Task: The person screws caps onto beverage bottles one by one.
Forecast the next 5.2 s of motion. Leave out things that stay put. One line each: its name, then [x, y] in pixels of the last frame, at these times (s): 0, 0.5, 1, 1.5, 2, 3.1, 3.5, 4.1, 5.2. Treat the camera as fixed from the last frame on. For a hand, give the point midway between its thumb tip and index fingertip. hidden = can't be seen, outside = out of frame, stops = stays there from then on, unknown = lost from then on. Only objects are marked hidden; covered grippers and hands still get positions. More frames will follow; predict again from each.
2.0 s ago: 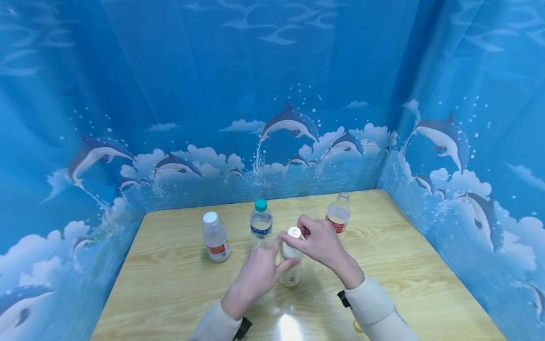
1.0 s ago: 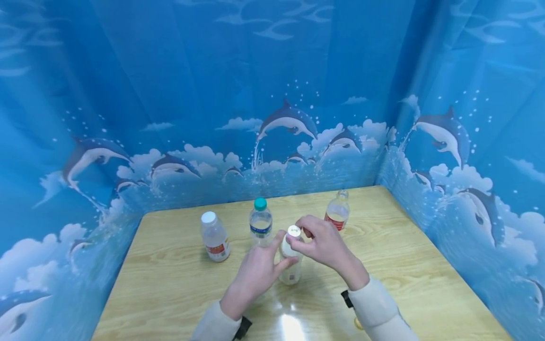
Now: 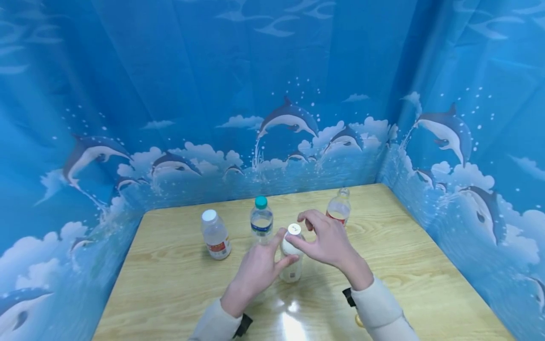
white plastic bottle: [291, 259] [291, 259] [291, 259] [292, 259] [292, 259] [292, 260] [292, 260] [292, 260] [298, 229]
white bottle cap with logo: [295, 229] [293, 229] [294, 229] [295, 230] [294, 230] [295, 231] [296, 231] [295, 230] [301, 204]
left hand: [292, 241] [292, 243] [293, 242] [293, 243] [293, 244] [294, 245] [294, 244] [295, 244] [298, 218]
right hand: [291, 233] [294, 236] [293, 233] [292, 229] [295, 236] [295, 236] [294, 239] [294, 236] [299, 206]

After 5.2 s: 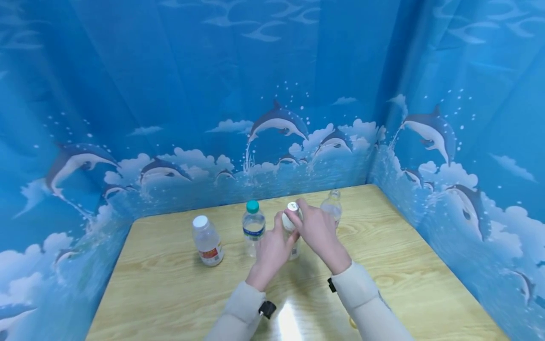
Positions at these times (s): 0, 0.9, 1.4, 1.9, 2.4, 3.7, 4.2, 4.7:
clear bottle with red label: [331, 213] [331, 213] [331, 213] [331, 213] [329, 219] [324, 232] [312, 257] [301, 273]
left hand: [291, 221] [285, 211] [297, 226] [317, 222] [324, 216] [325, 230] [315, 252] [303, 267]
right hand: [291, 209] [290, 198] [313, 208] [337, 211] [339, 208] [333, 220] [334, 247] [342, 288]

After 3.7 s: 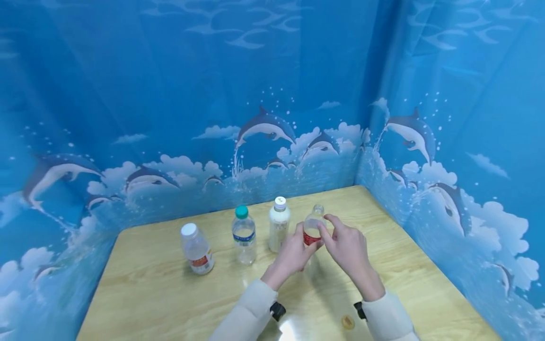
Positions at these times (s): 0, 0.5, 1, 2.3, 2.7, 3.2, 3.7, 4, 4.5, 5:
clear bottle with red label: [313, 234] [302, 258] [291, 274] [287, 278] stops
yellow bottle cap: [347, 322] [347, 322] [347, 322] [348, 318] [343, 314] [345, 309] [341, 298] [327, 273] [305, 249] [298, 243]
left hand: [315, 232] [305, 254] [294, 270] [290, 275] stops
right hand: [322, 222] [324, 249] [333, 289] [343, 327] [343, 320] [343, 314] [337, 301] [324, 277] [305, 253] [297, 246]

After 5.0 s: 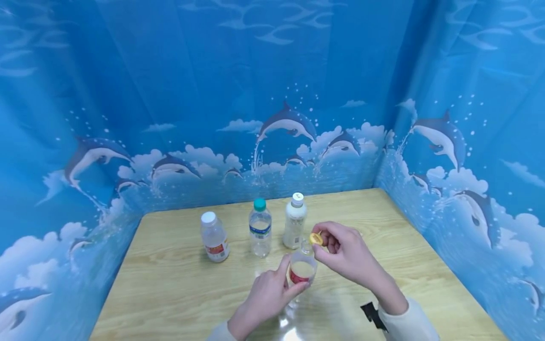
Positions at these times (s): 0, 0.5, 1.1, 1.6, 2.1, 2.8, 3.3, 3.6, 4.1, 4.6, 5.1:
right hand: [314, 243] [305, 249] [306, 249] [303, 249] [305, 248] [306, 248] [303, 241] [306, 248] stops

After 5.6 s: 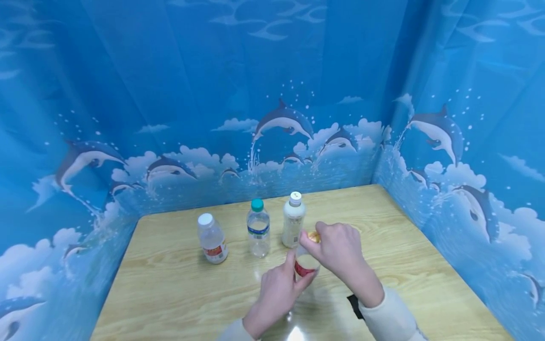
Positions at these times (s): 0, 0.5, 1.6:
clear bottle with red label: [306, 265] [317, 254] [330, 226]
yellow bottle cap: [314, 237] [325, 225] [337, 201]
left hand: [309, 264] [318, 254] [328, 226]
right hand: [315, 239] [325, 229] [334, 207]

